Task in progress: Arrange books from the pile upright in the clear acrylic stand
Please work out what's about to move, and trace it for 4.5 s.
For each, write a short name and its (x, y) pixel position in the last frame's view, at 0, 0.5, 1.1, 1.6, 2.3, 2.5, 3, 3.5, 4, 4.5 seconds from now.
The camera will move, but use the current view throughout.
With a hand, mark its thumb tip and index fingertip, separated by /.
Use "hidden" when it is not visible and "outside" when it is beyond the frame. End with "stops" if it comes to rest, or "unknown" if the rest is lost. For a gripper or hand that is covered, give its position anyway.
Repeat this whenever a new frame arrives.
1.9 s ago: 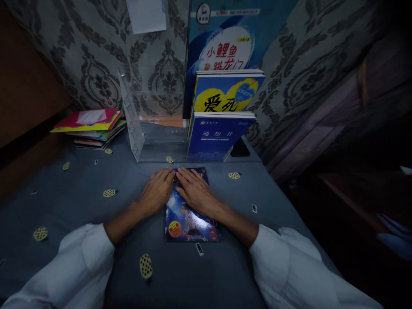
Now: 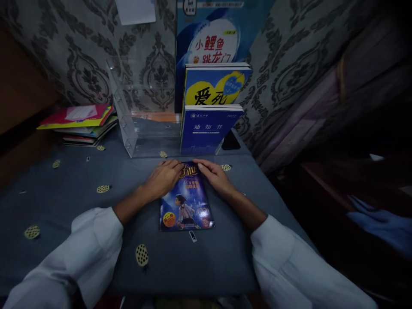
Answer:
left hand: (181, 172)/(185, 166) (191, 175)/(195, 167) (195, 179)/(200, 172) (197, 188)/(204, 183) (201, 205)/(208, 198) (202, 218)/(210, 208) (205, 231)/(211, 221) (198, 231)/(211, 225) (194, 235)/(207, 228) (179, 240)/(193, 230)
right hand: (196, 164)/(189, 160) (201, 159)/(193, 157) (199, 161)/(191, 159) (198, 173)/(189, 166) (200, 180)/(190, 172) (198, 183)/(189, 172) (201, 190)/(191, 178) (200, 199)/(192, 181) (206, 210)/(195, 189) (201, 223)/(196, 189)

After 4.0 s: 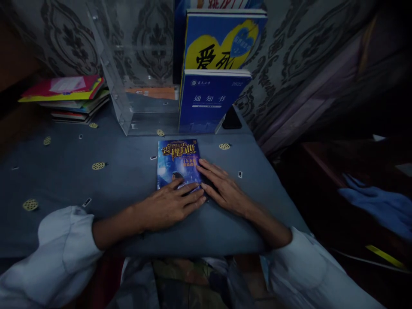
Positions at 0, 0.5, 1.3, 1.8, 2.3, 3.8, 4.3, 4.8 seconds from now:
dark blue illustrated book with gold title: (180, 170) (180, 171) (174, 171) (160, 167) (163, 167) (160, 165) (162, 166) (164, 161)
left hand: (190, 207)/(203, 201) (175, 211)/(189, 202) (156, 195)/(162, 183) (188, 171)/(186, 155) (190, 164)/(186, 150) (188, 155)/(183, 144) (182, 153)/(182, 145) (177, 148)/(173, 140)
right hand: (202, 185)/(193, 166) (197, 197)/(194, 165) (193, 212)/(186, 185) (200, 153)/(193, 153) (206, 148)/(198, 144) (192, 145)/(187, 143) (190, 156)/(184, 153) (182, 150)/(175, 146)

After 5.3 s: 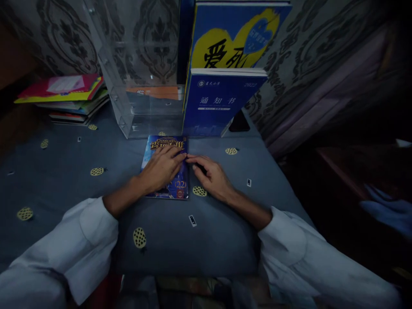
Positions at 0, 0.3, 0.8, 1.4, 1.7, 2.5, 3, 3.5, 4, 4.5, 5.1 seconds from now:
left hand: (181, 162)/(187, 155) (186, 196)/(187, 178) (184, 196)/(186, 184) (185, 194)/(187, 184) (184, 194)/(185, 185) (186, 163)/(189, 151) (188, 157)/(189, 144) (186, 155)/(188, 143) (184, 154)/(187, 145) (183, 153)/(187, 145) (172, 153)/(178, 144)
right hand: (193, 166)/(182, 163) (196, 175)/(183, 174) (195, 178)/(182, 177) (194, 178)/(183, 178) (193, 182)/(182, 181) (183, 191)/(181, 186) (179, 199)/(174, 187) (179, 200)/(174, 187) (180, 195)/(177, 172) stops

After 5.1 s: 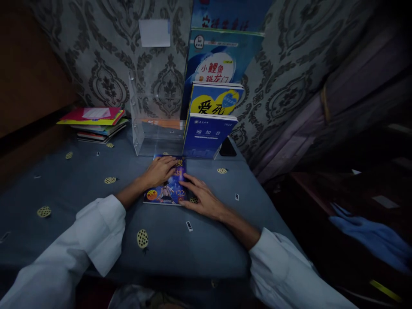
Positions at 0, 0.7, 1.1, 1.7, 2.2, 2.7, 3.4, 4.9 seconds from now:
dark blue illustrated book with gold title: (166, 179) (168, 178) (167, 178) (167, 179) (167, 181) (170, 181) (177, 183) (181, 182)
left hand: (174, 169)/(179, 162) (159, 166)/(161, 160) (159, 165)/(161, 160) (158, 164)/(160, 159) (157, 160)/(156, 157) (160, 160)/(159, 158) (165, 160)/(166, 159) (176, 170)/(175, 162)
right hand: (179, 202)/(176, 181) (179, 185)/(179, 169) (177, 167)/(180, 156) (176, 168)/(181, 157) (179, 171)/(182, 158) (183, 170)/(192, 157) (192, 160)/(188, 162) (200, 158)/(199, 162)

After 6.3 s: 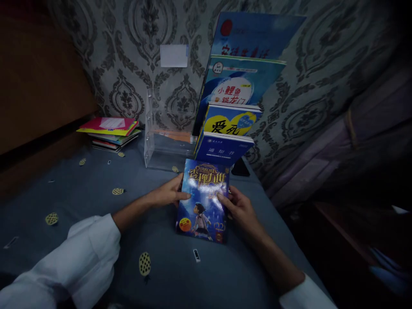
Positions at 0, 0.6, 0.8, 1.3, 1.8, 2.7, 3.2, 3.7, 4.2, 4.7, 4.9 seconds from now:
dark blue illustrated book with gold title: (203, 199) (216, 188) (222, 173) (233, 147) (226, 152) (218, 155) stops
left hand: (193, 198)/(197, 177) (197, 196)/(204, 170) (200, 176)/(206, 156) (200, 150)/(208, 131) (200, 154)/(206, 140) (198, 160)/(194, 156) (199, 156)/(196, 151) (198, 157)/(197, 151) (198, 157)/(199, 136) stops
right hand: (215, 194)/(214, 189) (228, 194)/(229, 183) (234, 180)/(235, 171) (239, 154)/(247, 137) unknown

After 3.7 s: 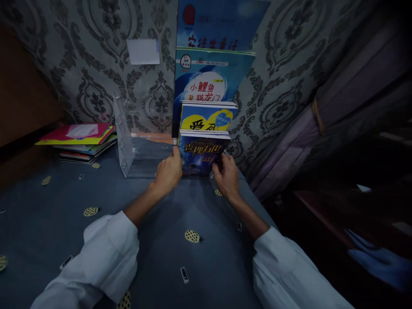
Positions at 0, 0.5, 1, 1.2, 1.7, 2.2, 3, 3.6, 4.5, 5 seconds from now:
pink booklet with white label: (77, 132) (77, 132) (77, 132) (77, 132) (77, 132) (77, 132) (77, 132) (78, 133) (75, 133) (74, 142)
left hand: (179, 160)/(178, 154) (179, 160)/(177, 138) (178, 161)/(178, 138) (177, 159)/(178, 139) (173, 160)/(175, 143) (174, 164)/(179, 148) (145, 151)/(149, 142) (106, 137)/(93, 137) (110, 132)/(103, 136) (82, 159)/(86, 152)
right hand: (214, 163)/(212, 154) (211, 156)/(221, 138) (211, 158)/(220, 140) (211, 158)/(220, 139) (211, 164)/(221, 146) (211, 168)/(216, 151) (206, 185)/(204, 177) (186, 204)/(181, 205) stops

